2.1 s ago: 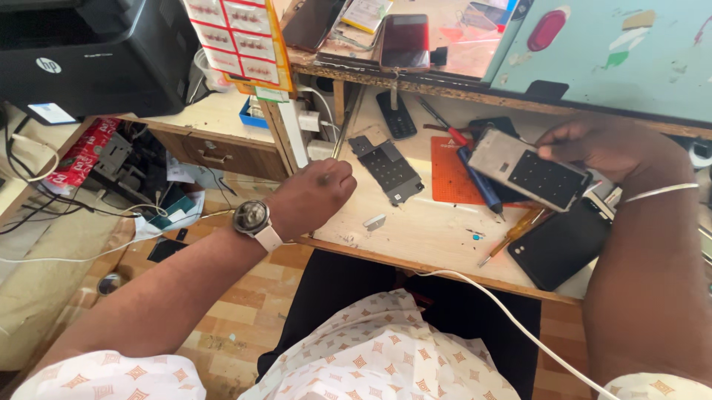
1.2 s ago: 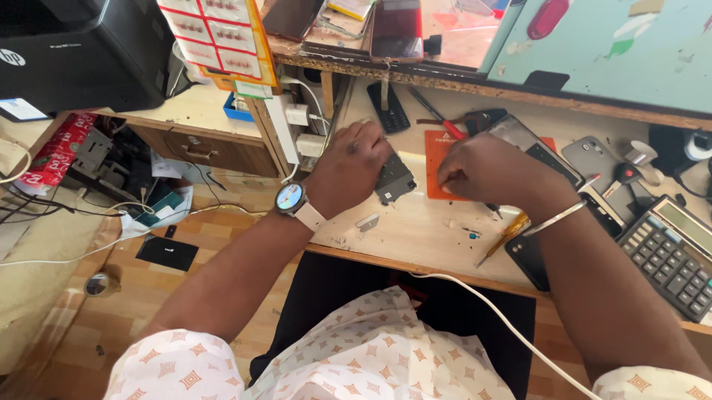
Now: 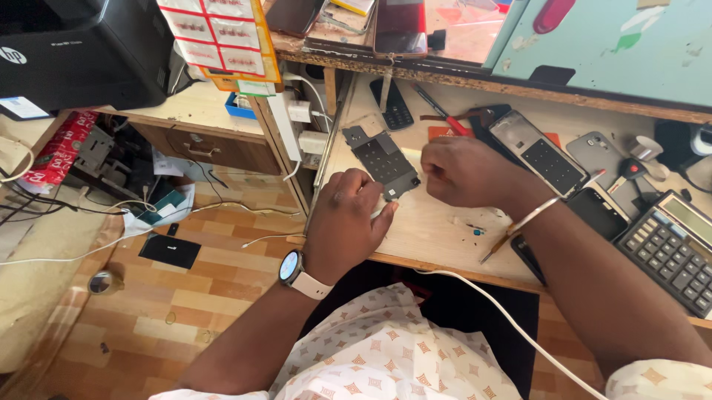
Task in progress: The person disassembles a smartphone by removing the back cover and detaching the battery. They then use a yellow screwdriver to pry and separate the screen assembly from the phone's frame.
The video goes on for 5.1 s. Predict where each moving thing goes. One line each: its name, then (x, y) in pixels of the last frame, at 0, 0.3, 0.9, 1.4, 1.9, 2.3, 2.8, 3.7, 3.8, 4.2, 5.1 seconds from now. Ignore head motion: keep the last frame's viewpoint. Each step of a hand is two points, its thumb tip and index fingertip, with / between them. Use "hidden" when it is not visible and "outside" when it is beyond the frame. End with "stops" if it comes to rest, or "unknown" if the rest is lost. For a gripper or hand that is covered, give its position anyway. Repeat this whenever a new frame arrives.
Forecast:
thin dark gray phone cover plate: (383, 162) (383, 162) (383, 162) (371, 157) (370, 164) (384, 174) (400, 189) (404, 202) (404, 203) (404, 201) (386, 57)
left hand: (393, 207)/(379, 197) (392, 209)/(376, 199) (375, 200)/(376, 194) (370, 194)/(370, 188) (373, 196)/(368, 188) (376, 193)/(369, 186) (376, 188)/(369, 179) (369, 157)/(371, 156) (368, 161)/(371, 158) (365, 161)/(368, 157) (328, 28)/(334, 29)
right hand: (433, 182)/(438, 174) (410, 174)/(409, 169) (385, 207)/(413, 145) (387, 200)/(421, 145) (390, 202)/(427, 173) (396, 208)/(437, 174) (407, 223)/(445, 187) (422, 238)/(449, 189) (422, 240)/(448, 190) (428, 254)/(458, 170) (490, 285)/(525, 223)

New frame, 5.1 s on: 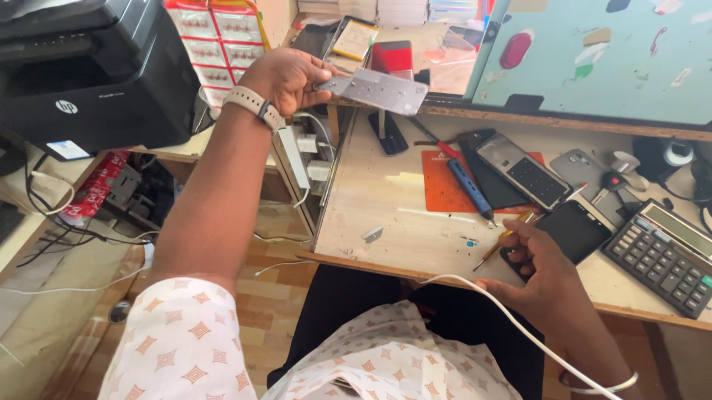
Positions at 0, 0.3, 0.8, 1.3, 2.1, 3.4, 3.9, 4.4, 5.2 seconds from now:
silver phone frame with black dotted panel: (523, 171) (523, 171) (523, 171) (523, 171) (523, 171) (523, 171) (523, 171) (523, 171) (494, 190)
thin dark gray phone cover plate: (376, 90) (389, 43) outside outside (386, 26) outside hidden hidden hidden
left hand: (327, 70)/(332, 71) (341, 31)/(345, 37) outside outside (357, 21)/(343, 2) unknown
right hand: (479, 284)/(508, 227) (479, 280)/(511, 227) (475, 277)/(512, 227) (477, 278)/(511, 231) (488, 284)/(524, 243) (496, 273)/(528, 232) (492, 271)/(522, 236) (521, 248)/(551, 220) (488, 231)/(534, 196)

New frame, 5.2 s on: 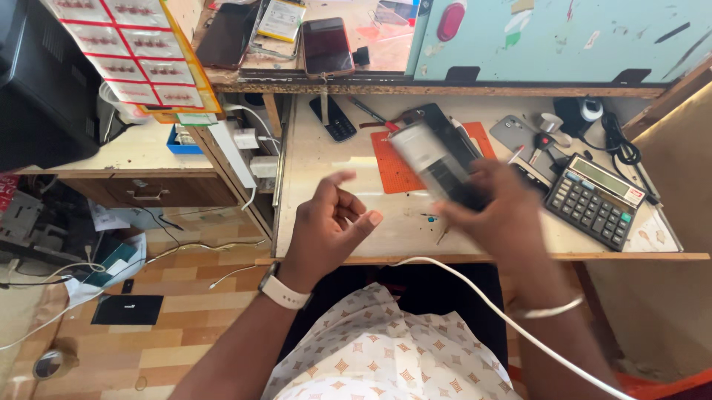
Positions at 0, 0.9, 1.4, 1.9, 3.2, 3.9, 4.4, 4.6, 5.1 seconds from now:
silver phone frame with black dotted panel: (438, 169) (347, 204) (351, 206) (359, 215) (362, 212) (367, 219) (368, 226) (364, 233) (359, 235)
yellow screwdriver: hidden (462, 203) (479, 195) (511, 188) (452, 248) (434, 247) (446, 248) (444, 254) (440, 254)
left hand: (374, 215)/(351, 177) (331, 194)/(313, 165) (336, 196)/(312, 163) (341, 200)/(336, 178) (343, 201)/(325, 171) (346, 207)/(333, 178) (347, 209)/(333, 188) (346, 214)/(327, 189) (327, 230)/(332, 199)
right hand: (438, 211)/(475, 170) (451, 207)/(477, 182) (475, 200)/(491, 196) (492, 200)/(493, 196) (433, 247)/(436, 240) (420, 244)/(421, 235) (421, 245)/(425, 237) (420, 250)/(417, 238) (414, 257)/(414, 241)

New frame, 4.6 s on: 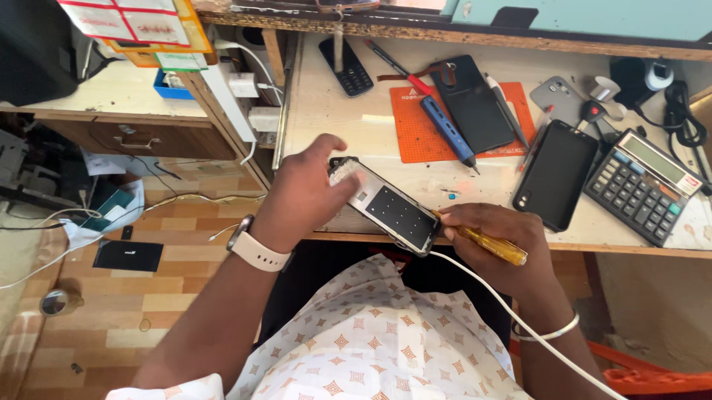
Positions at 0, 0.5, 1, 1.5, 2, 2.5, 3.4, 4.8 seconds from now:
silver phone frame with black dotted panel: (385, 207) (379, 208) (365, 122) (325, 110) (295, 128) (285, 135) (274, 133) (274, 131)
yellow screwdriver: (478, 238) (473, 237) (526, 208) (484, 190) (344, 156) (338, 74) (330, 175) (308, 204)
left hand: (366, 183)/(345, 151) (343, 200)/(351, 165) (335, 144)/(337, 128) (300, 149)/(305, 129) (277, 158)/(272, 129) (264, 164)/(258, 133) (255, 160)/(240, 125) (261, 161)/(246, 131)
right hand: (450, 231)/(448, 217) (442, 239)/(443, 220) (530, 205)/(508, 196) (454, 190)/(446, 180) (332, 179)/(317, 149) (331, 115)/(323, 68) (313, 182)/(304, 168) (317, 208)/(303, 198)

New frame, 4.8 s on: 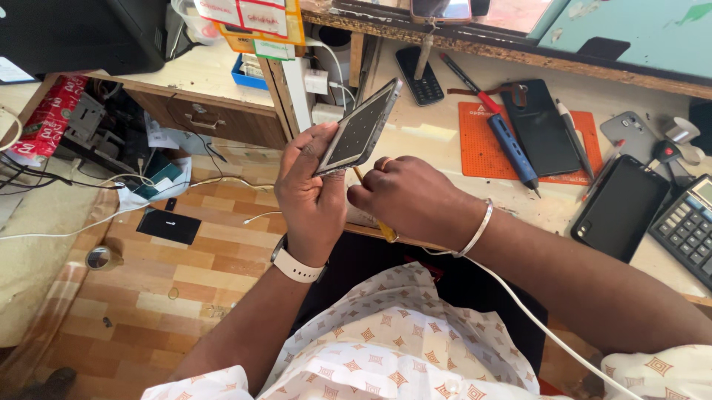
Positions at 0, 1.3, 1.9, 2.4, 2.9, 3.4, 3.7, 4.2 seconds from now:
silver phone frame with black dotted panel: (359, 130) (428, 190) (436, 214) (437, 218) (438, 216) (440, 215) (447, 214) (449, 212)
yellow screwdriver: (375, 207) (498, 17) (541, 218) (530, 224) (528, 226) (513, 233) (524, 225) (522, 226)
left hand: (340, 158)/(334, 127) (368, 193)/(387, 153) (390, 203)/(412, 181) (387, 206)/(412, 179) (385, 203)/(415, 178) (388, 200)/(416, 180) (391, 209)/(424, 183) (394, 207)/(423, 181)
right hand: (383, 212)/(370, 200) (467, 9)/(463, 6) (505, 210)/(511, 197) (492, 220)/(501, 211) (489, 221)/(501, 213) (480, 223)/(490, 216) (490, 222)/(496, 210) (484, 219)/(494, 209)

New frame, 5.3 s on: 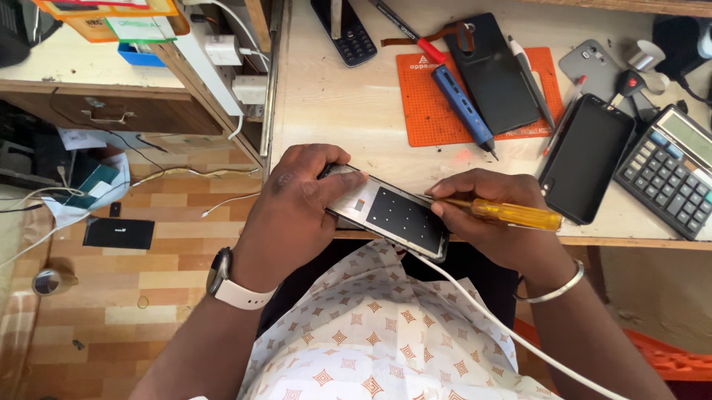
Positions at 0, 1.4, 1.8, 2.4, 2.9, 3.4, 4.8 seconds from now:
silver phone frame with black dotted panel: (385, 213) (360, 232) (358, 244) stops
yellow screwdriver: (493, 211) (543, 208) (507, 233) (468, 252) (468, 246) (458, 232) (460, 239)
left hand: (326, 205)/(361, 179) (365, 164)/(373, 141) (381, 189)/(376, 169) (382, 189)/(358, 168) (373, 196)/(364, 176) (371, 194)/(367, 181) (374, 200)/(367, 190)
right hand: (435, 206)/(439, 195) (482, 188)/(487, 175) (454, 207)/(467, 200) (423, 218)/(441, 221) (426, 217)/(441, 216) (418, 212)/(434, 209) (407, 218)/(420, 209)

